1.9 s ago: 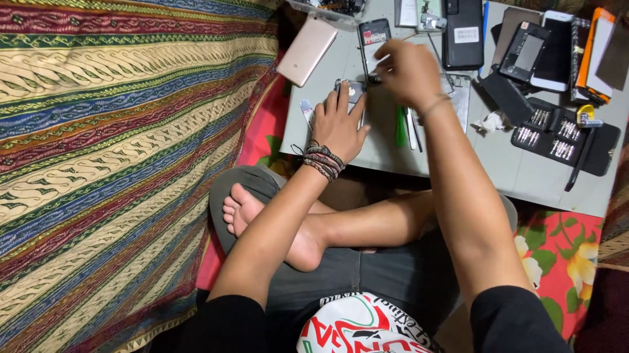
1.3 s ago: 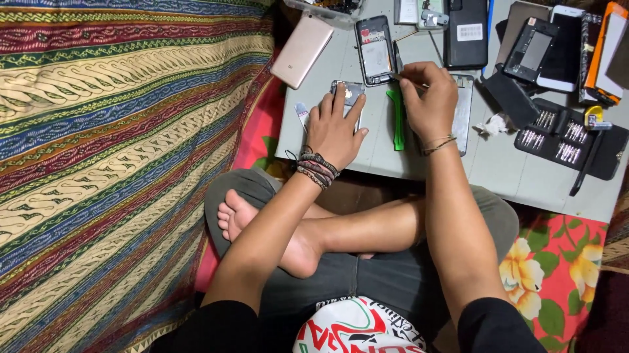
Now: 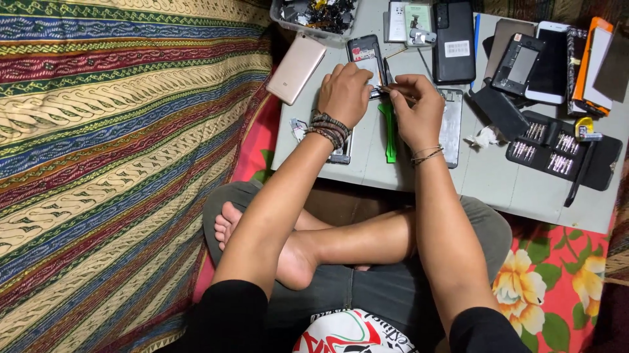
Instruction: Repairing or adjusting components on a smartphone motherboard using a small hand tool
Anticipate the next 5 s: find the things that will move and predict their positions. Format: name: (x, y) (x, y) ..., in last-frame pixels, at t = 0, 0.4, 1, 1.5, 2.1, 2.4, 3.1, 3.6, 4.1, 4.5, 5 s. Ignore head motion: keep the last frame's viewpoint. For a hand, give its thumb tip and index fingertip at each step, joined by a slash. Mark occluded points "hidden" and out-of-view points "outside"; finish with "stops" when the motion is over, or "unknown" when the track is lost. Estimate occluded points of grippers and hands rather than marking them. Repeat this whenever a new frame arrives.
gold precision screwdriver: (397, 92) (398, 95) (399, 94) (401, 94) (403, 94) (404, 93) (375, 106) (362, 116) (363, 115) (364, 114) (360, 119)
left hand: (366, 87)/(369, 78) (368, 90)/(371, 90) (368, 91)/(364, 91) (368, 86)/(365, 87) (371, 86)/(365, 80) (351, 65)/(354, 72) (316, 91)/(319, 95) (315, 101)/(319, 103) (324, 109)/(320, 112) (323, 108)/(312, 99) (327, 112)/(318, 95)
right hand: (396, 96)/(397, 83) (396, 98)/(398, 83) (400, 92)/(402, 82) (402, 92)/(404, 80) (403, 92)/(405, 81) (402, 95)/(406, 82) (372, 101)/(375, 92) (357, 112)/(361, 101) (362, 110)/(364, 101) (364, 111)/(367, 98) (354, 116)/(361, 97)

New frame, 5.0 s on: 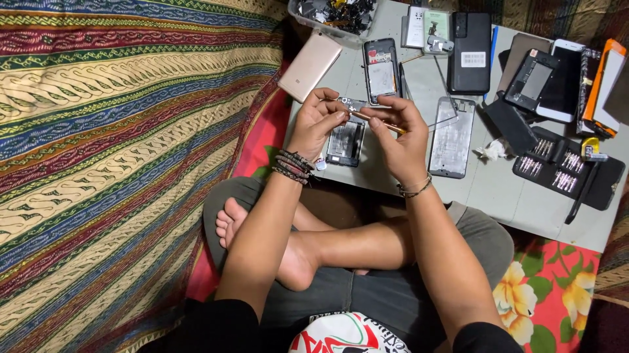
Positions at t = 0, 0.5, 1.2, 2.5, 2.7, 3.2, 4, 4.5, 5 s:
gold precision screwdriver: (377, 122) (377, 123) (378, 125) (378, 124) (378, 123) (381, 121) (353, 99) (352, 95) (343, 88)
left hand: (342, 112)/(334, 94) (345, 116)/(336, 98) (345, 117)/(336, 98) (350, 120)/(344, 100) (350, 121)/(344, 100) (325, 129)/(325, 114) (341, 150)/(339, 128) (342, 150)/(340, 128) (340, 151)/(337, 133)
right hand: (372, 118)/(381, 100) (371, 121)/(377, 101) (374, 120)/(380, 102) (376, 123)/(379, 104) (376, 122)/(379, 103) (375, 119)/(379, 101) (353, 100)/(348, 81) (355, 97)/(350, 79) (347, 90)/(337, 80)

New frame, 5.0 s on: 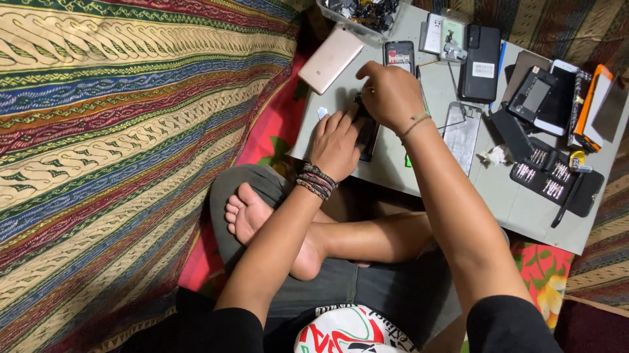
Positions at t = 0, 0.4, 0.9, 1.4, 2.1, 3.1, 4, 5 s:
left hand: (355, 147)/(354, 130) (355, 145)/(357, 121) (356, 147)/(359, 121) stops
right hand: (372, 88)/(363, 78) (367, 88)/(379, 83) (370, 82)/(373, 77) (371, 82)/(372, 78) (368, 87)/(370, 78) (363, 81)/(361, 77) stops

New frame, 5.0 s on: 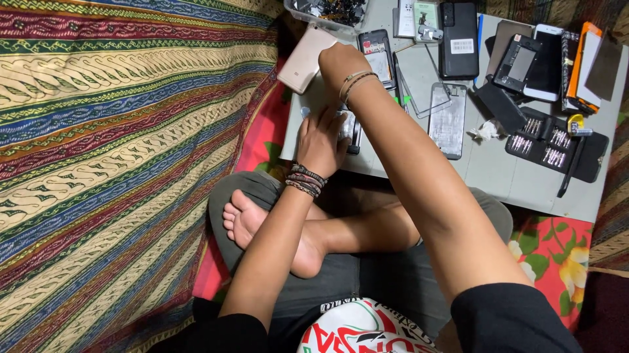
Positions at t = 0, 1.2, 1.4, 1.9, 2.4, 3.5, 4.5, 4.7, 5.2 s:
left hand: (344, 140)/(344, 114) (352, 120)/(352, 104) (370, 97)/(375, 84) (374, 91)/(378, 85) (373, 87)/(373, 92) (373, 84)/(370, 87) (376, 83)/(372, 89) (377, 81)/(371, 88) (378, 81)/(371, 83)
right hand: (338, 75)/(338, 70) (420, 91)/(414, 83) (422, 93)/(417, 85) (420, 94)/(414, 87) stops

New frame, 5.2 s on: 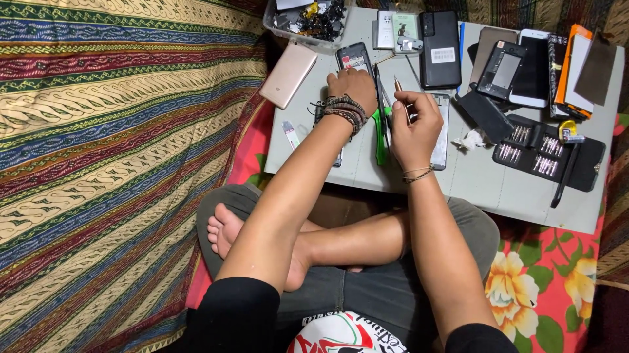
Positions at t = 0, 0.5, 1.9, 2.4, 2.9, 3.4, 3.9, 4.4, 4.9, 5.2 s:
gold precision screwdriver: (402, 100) (402, 99) (336, 130) (328, 131) (330, 131) (334, 130) (334, 129) (338, 126) stops
left hand: (366, 86)/(359, 88) (358, 76)/(354, 81) (301, 108)/(306, 108) (304, 110)/(308, 107) (309, 112)/(313, 110) (313, 114)/(317, 112) (311, 114)/(315, 111) (306, 112)/(311, 111) (305, 112)/(310, 111) (301, 110)/(308, 112)
right hand: (399, 102)/(395, 97) (399, 105)/(396, 98) (332, 130)/(331, 121) (325, 133)/(324, 125) (328, 133)/(325, 124) (336, 131)/(331, 123) (333, 132)/(335, 124) (340, 125)/(339, 119) (335, 130)/(337, 121) (339, 125)/(339, 120)

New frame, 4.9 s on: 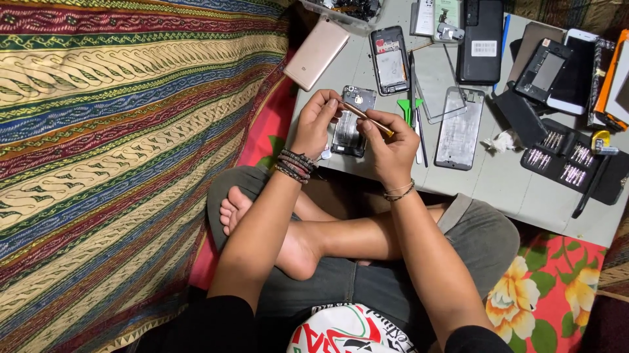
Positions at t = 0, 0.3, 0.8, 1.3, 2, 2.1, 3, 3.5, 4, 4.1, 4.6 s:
gold precision screwdriver: (368, 118) (372, 119) (371, 120) (370, 121) (372, 122) (373, 122) (380, 120) (381, 119) (380, 120) (380, 121) (394, 114)
left hand: (334, 100)/(339, 100) (331, 98)/(337, 100) (330, 96)/(339, 101) (332, 97)/(341, 102) (338, 103)/(345, 107) (340, 102)/(345, 107) (346, 108)/(352, 109) (348, 109)/(355, 109) (349, 111)/(358, 108) (351, 111)/(360, 107) (328, 120)/(330, 108)
right hand: (366, 122)/(369, 113) (373, 117)/(372, 113) (373, 118)/(373, 114) (373, 120)/(373, 114) (376, 118)/(373, 112) (377, 117)/(376, 112) (383, 114)/(387, 108) (385, 114)/(388, 108) (383, 114)/(387, 109) (384, 115)/(387, 110) (392, 109)/(398, 104)

